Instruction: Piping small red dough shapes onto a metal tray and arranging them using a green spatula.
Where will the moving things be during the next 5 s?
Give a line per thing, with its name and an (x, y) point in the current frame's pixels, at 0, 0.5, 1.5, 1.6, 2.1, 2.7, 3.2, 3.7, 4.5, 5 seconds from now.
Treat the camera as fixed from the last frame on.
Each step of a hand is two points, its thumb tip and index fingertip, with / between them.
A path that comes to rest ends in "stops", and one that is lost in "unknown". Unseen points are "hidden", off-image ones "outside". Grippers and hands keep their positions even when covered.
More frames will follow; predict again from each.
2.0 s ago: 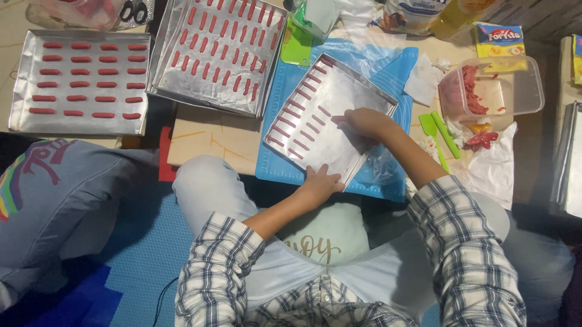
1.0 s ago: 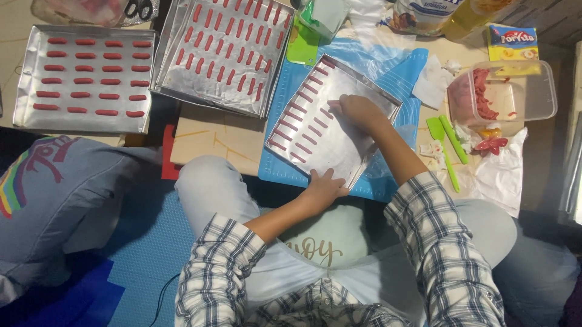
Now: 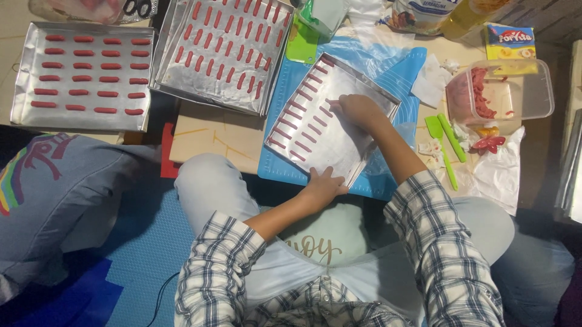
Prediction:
piping bag of red dough: (356, 117) (359, 118) (365, 123) (364, 123) (367, 125) (376, 121) (362, 111) (362, 112) (368, 118) (370, 120)
right hand: (335, 101)/(343, 109) (337, 104)/(345, 111) (344, 107)/(348, 114) (344, 107)/(348, 115) (348, 110)/(351, 118) (351, 100)/(357, 103) (337, 96)/(347, 101) (336, 94)/(344, 100) (339, 98)/(349, 104) (346, 102)/(350, 107)

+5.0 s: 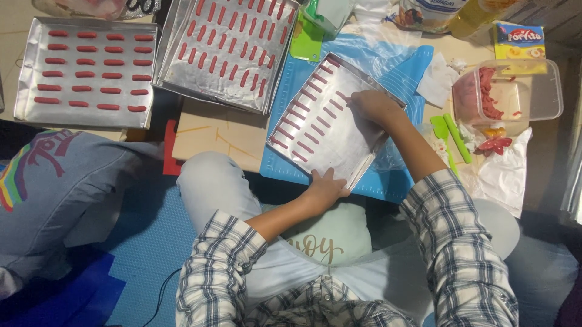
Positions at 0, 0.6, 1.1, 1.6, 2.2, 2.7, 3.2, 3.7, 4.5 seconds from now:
metal baking tray with two rows of red dough: (336, 122) (335, 123) (333, 125) (327, 126) (323, 122) stops
piping bag of red dough: (375, 121) (375, 122) (382, 117) (388, 129) (377, 181) (377, 176) (379, 174) (383, 173) (388, 180)
left hand: (324, 195)/(346, 193) (323, 195)/(346, 193) (324, 198)/(343, 198) (320, 193)/(330, 191) (364, 204)/(368, 198) (368, 187)/(358, 196) (375, 192)/(367, 201) (385, 193)/(374, 203) (384, 201)/(372, 211)
right hand: (351, 102)/(354, 107) (352, 101)/(353, 105) (358, 88)/(369, 94) (377, 96)/(378, 106) (424, 150)/(405, 154) (380, 162)/(378, 147) (374, 156)/(370, 152) (400, 149)/(372, 156) (396, 156)/(379, 172)

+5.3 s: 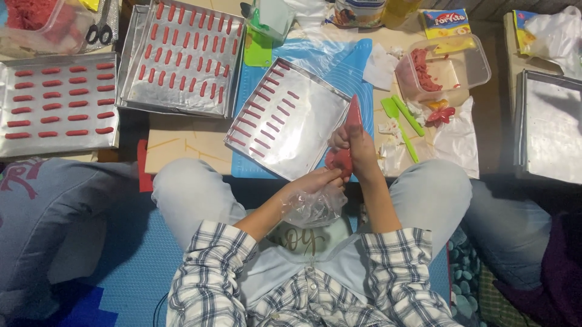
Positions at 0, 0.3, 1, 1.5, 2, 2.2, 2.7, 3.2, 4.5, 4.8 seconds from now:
piping bag of red dough: (344, 150) (384, 157) (328, 113) stops
left hand: (343, 170)/(331, 183) (344, 185)/(343, 182) (304, 189)/(310, 178) stops
right hand: (361, 122)/(344, 140) (411, 125)/(376, 127) (299, 107)/(315, 106) (300, 98)/(314, 100) (300, 95)/(312, 99) (299, 94)/(312, 98) (302, 97)/(312, 99) (302, 96)/(312, 98) (308, 91)/(312, 97) (308, 89)/(312, 97)

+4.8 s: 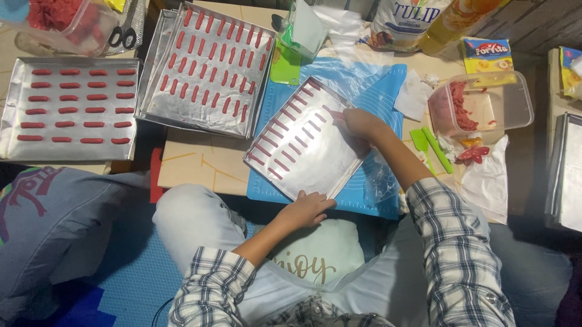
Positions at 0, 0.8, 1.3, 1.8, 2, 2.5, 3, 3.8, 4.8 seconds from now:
left hand: (324, 215)/(332, 204) (320, 213)/(339, 189) stops
right hand: (340, 113)/(342, 121) (344, 119)/(346, 123) (341, 116)/(344, 121) (340, 115)/(345, 120) (340, 115)/(346, 121) (343, 120)/(345, 123) (343, 119)/(346, 122) (336, 106)/(347, 109) (342, 108)/(347, 113)

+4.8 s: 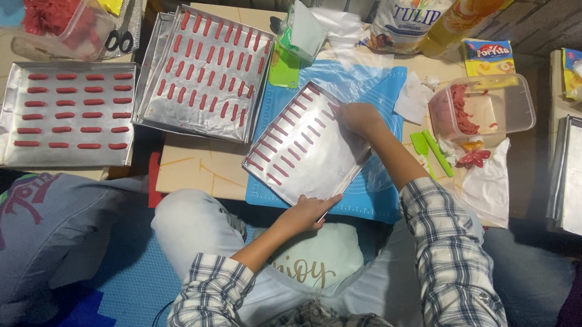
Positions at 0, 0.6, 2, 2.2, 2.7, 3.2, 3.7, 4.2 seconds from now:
metal baking tray with two rows of red dough: (307, 146) (307, 145) (307, 145) (308, 145) (309, 144) (308, 148) (311, 157) (314, 157)
piping bag of red dough: (356, 130) (358, 130) (364, 134) (364, 133) (372, 137) (401, 149) (406, 144) (406, 144)
green silicone spatula: (425, 153) (425, 153) (425, 153) (425, 153) (425, 153) (432, 174) (437, 188) (439, 179)
left hand: (321, 220)/(340, 195) (320, 219)/(339, 194) (319, 219)/(338, 194) (319, 218)/(339, 193) (319, 216)/(337, 192) (331, 221)/(341, 192) (272, 211)/(272, 211) (278, 189)/(270, 192)
right hand: (341, 112)/(346, 117) (341, 111)/(348, 118) (350, 118)/(352, 121) (349, 118)/(353, 121) (352, 121)/(358, 126) (390, 128)/(401, 128) (425, 169)/(427, 161) (428, 191)/(436, 179)

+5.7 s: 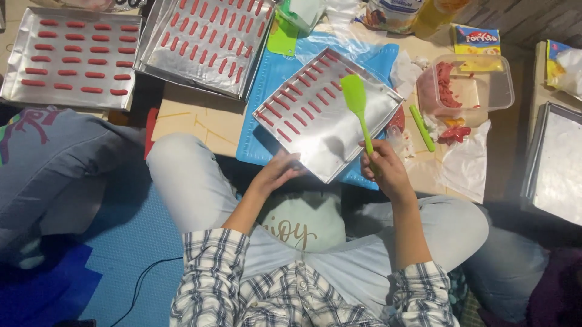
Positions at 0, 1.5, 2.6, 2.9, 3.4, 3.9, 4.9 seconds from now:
metal baking tray with two rows of red dough: (328, 114) (334, 81) (338, 82) (339, 82) (338, 84) (341, 88) (350, 96)
green silicone spatula: (362, 118) (339, 136) (343, 152) (340, 152) (348, 147) (352, 149) (356, 152)
left hand: (301, 154)/(299, 141) (308, 165)/(303, 158) (314, 162)/(308, 157) (316, 162)/(309, 156) (316, 164)/(309, 161) (317, 167)/(309, 160) (317, 170)/(311, 166)
right hand: (372, 153)/(361, 142) (363, 161)/(365, 154) (377, 198)/(367, 197) (368, 202)/(360, 199) (371, 198)/(360, 189) (383, 196)/(370, 190) (390, 191)/(377, 192)

